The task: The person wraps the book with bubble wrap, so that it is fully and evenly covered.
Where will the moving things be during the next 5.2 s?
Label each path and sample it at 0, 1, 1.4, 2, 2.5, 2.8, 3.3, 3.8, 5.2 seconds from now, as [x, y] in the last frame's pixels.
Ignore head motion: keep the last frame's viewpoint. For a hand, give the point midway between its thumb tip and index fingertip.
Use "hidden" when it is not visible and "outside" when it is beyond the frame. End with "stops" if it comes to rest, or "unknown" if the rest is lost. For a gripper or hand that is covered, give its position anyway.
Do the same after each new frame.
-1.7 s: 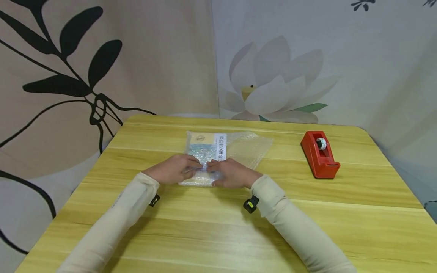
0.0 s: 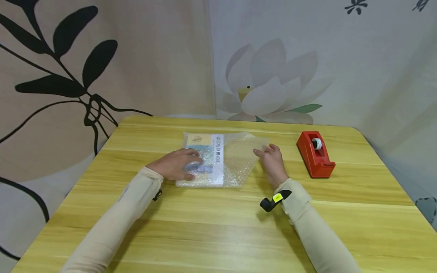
clear bubble wrap sheet: [217, 159] [215, 159] [211, 158] [205, 157] stops
right hand: [260, 147] [241, 151] [232, 147] [212, 145] [206, 152] [206, 159] [205, 161] [205, 162] [261, 152]

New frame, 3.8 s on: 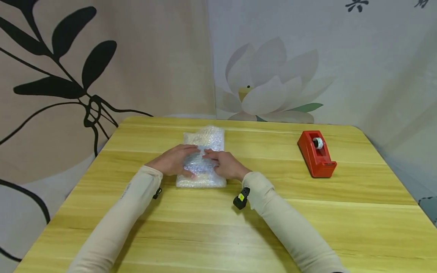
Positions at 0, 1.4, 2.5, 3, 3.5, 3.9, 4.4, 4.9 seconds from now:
strip of clear tape: hidden hidden hidden [325, 146] [322, 136] [324, 131] [328, 145] [327, 161]
right hand: [205, 162] [261, 152] [324, 158] [322, 147] [319, 131] [321, 123] [326, 144] [326, 165]

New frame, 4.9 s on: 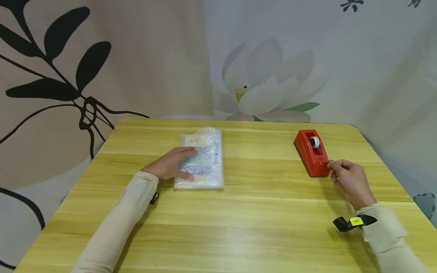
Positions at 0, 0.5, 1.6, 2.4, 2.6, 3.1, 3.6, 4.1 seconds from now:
strip of clear tape: [324, 159] [325, 163] [326, 167] [328, 168] [322, 165] [288, 166] [251, 167] [222, 168]
right hand: [323, 163] [323, 166] [322, 165] [323, 168] [317, 165] [286, 172] [248, 168] [220, 171]

